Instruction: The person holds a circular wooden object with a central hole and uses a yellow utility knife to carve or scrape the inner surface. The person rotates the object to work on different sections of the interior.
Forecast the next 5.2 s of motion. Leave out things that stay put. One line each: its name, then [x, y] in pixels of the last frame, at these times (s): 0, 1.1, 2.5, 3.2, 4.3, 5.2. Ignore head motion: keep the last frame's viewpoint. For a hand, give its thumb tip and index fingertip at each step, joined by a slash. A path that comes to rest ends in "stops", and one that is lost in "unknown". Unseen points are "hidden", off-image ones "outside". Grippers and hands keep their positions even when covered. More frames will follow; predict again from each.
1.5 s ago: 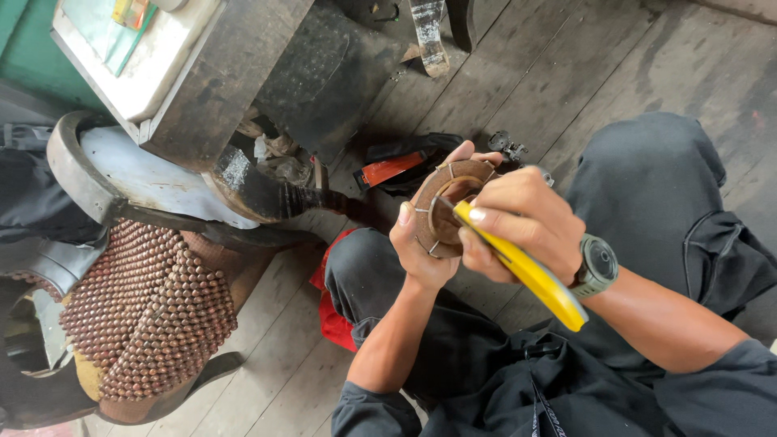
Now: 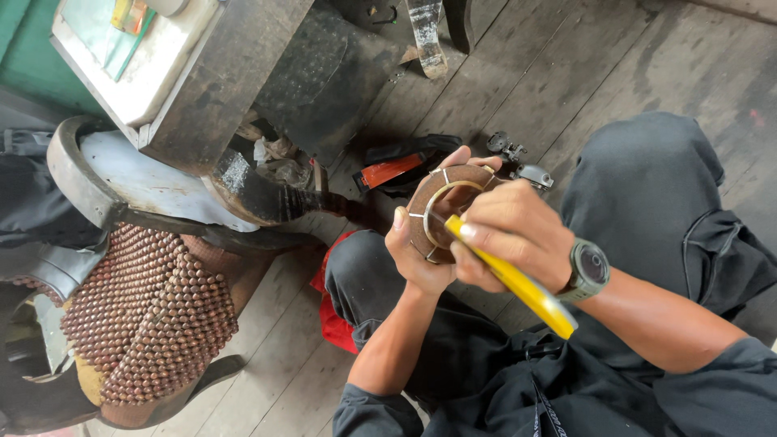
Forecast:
yellow utility knife: [510, 274] [513, 266] [520, 267] [521, 261] [522, 270] [573, 211]
left hand: [399, 208]/[466, 148] [403, 201]/[470, 153] [401, 197]/[477, 158] [399, 203]/[477, 153] [403, 204]/[482, 164] [392, 190]/[465, 146]
right hand: [455, 240]/[460, 234] [462, 233]/[467, 227] [461, 246]/[466, 233] [461, 244]/[462, 229] [458, 252]/[460, 241] [525, 185]/[540, 173]

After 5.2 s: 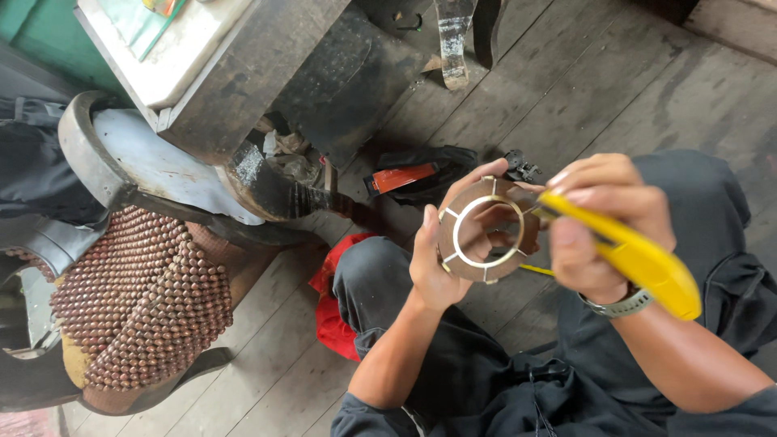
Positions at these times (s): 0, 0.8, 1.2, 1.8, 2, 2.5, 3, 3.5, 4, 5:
yellow utility knife: [619, 248] [558, 279] [562, 277] [558, 285] [560, 283] [558, 284] [556, 288] [555, 289] [552, 296] [551, 301]
left hand: [430, 206]/[504, 168] [436, 209]/[508, 172] [440, 208]/[514, 172] [438, 210]/[512, 174] [440, 208]/[516, 176] [441, 211]/[514, 172] [442, 205]/[519, 191] [443, 205]/[522, 194] [446, 203]/[526, 190] [450, 203]/[528, 188]
right hand: [569, 215]/[587, 205] [502, 254]/[518, 240] [508, 245]/[524, 236] [500, 256]/[515, 244] [504, 253]/[518, 244] [500, 255]/[513, 245] [499, 260]/[508, 249] [496, 260]/[506, 251] [495, 266]/[504, 258] [493, 268]/[501, 260]

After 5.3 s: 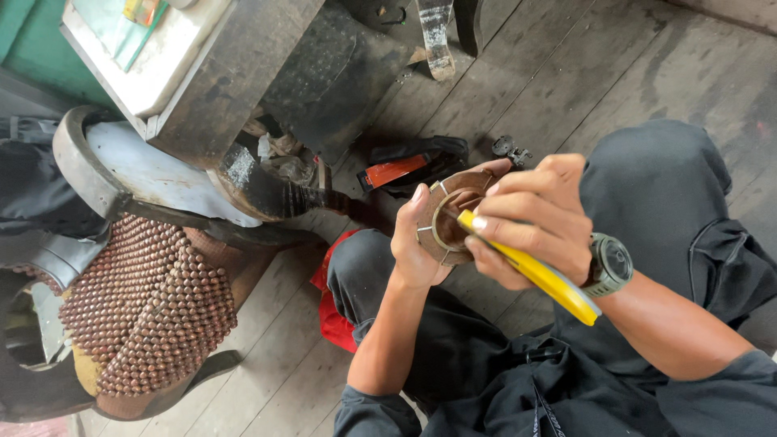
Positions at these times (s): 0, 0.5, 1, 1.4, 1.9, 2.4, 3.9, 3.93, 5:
right hand: [472, 236]/[479, 227] [471, 243]/[474, 233] [473, 242]/[480, 233] [475, 240]/[482, 231] [473, 240]/[481, 231] [474, 239]/[481, 233] [459, 243]/[459, 222] [460, 242]/[460, 220] [467, 234]/[468, 220]

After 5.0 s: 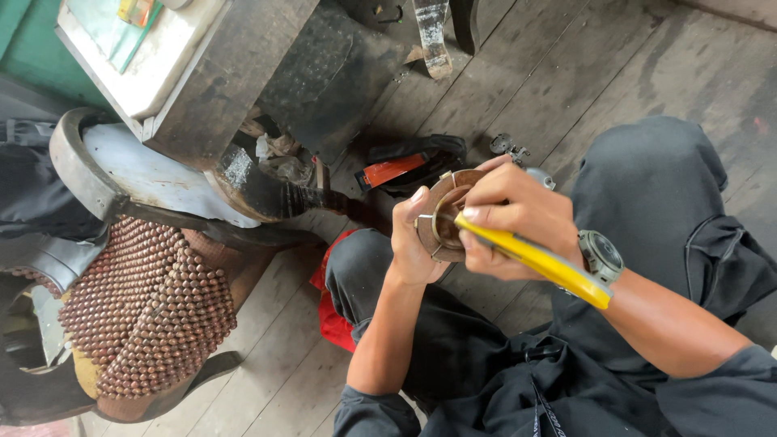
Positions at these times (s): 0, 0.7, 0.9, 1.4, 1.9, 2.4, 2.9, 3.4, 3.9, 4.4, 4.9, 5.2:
brown wooden ring with pale radial strips: [461, 215] [458, 215] [459, 214] [459, 215] [459, 214] [458, 209] [455, 207] [450, 198] [451, 196] [453, 200] stops
yellow utility knife: [531, 256] [528, 257] [530, 256] [529, 256] [529, 249] [593, 203] [608, 185] [561, 226] [526, 225] [526, 225] [522, 230] [520, 238]
left hand: [427, 175]/[501, 167] [414, 187]/[481, 170] [414, 187]/[481, 168] [416, 189]/[478, 182] [419, 186]/[481, 178] [419, 187]/[492, 147] [388, 189]/[480, 139] [391, 182]/[480, 136] [402, 175]/[487, 156] [399, 173]/[491, 163] [402, 176]/[482, 187] [401, 176]/[501, 164]
right hand: [461, 234]/[462, 220] [460, 234]/[457, 226] [461, 234]/[458, 226] [460, 232]/[459, 226] [462, 227]/[463, 217] [535, 179]/[538, 163] [550, 154]/[571, 139] [503, 193]/[535, 188] [463, 217]/[475, 200] [466, 212]/[477, 198] [467, 217]/[472, 206] [467, 228]/[468, 216]

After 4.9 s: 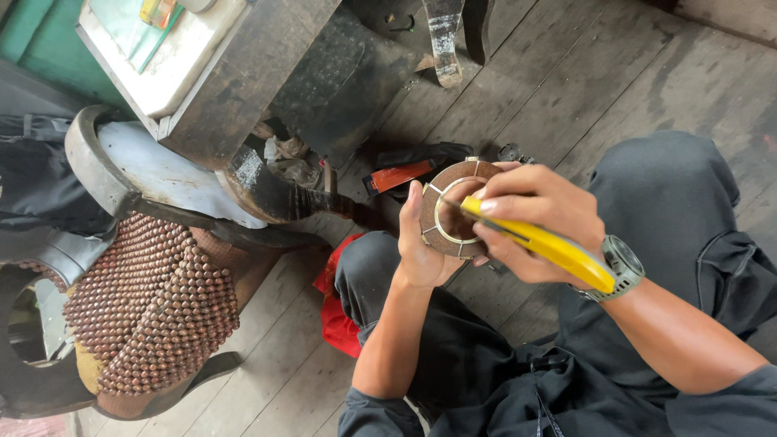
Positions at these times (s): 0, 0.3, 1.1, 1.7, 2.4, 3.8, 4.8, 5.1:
left hand: [416, 182]/[496, 195] [416, 182]/[515, 173] [415, 182]/[492, 188] [405, 182]/[487, 186] [403, 182]/[493, 182] [405, 182]/[491, 181] [408, 178]/[490, 176] [410, 178]/[490, 175]

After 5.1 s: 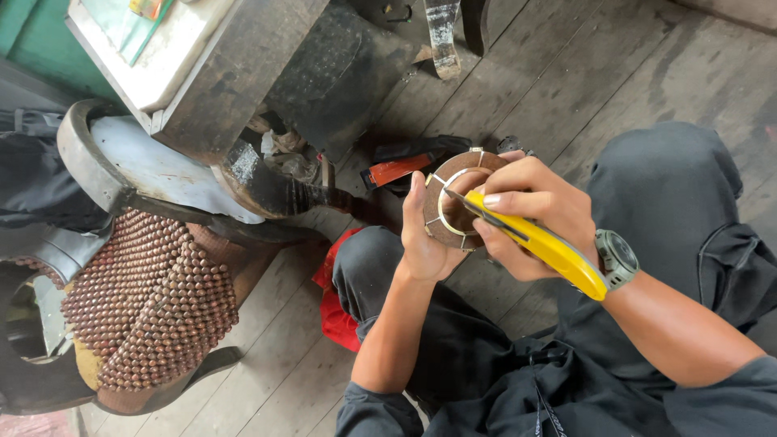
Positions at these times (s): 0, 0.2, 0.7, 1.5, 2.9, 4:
yellow utility knife: [534, 239] [537, 240] [539, 247] [568, 227] [540, 241] [544, 254]
left hand: [409, 170]/[491, 167] [405, 171]/[491, 168] [410, 171]/[498, 160] [410, 171]/[505, 161] [416, 167]/[489, 146] [426, 173]/[494, 157]
right hand: [488, 227]/[482, 211] [479, 228]/[482, 206] [480, 230]/[480, 215] [483, 220]/[493, 187] [469, 220]/[481, 190] [469, 208]/[484, 195]

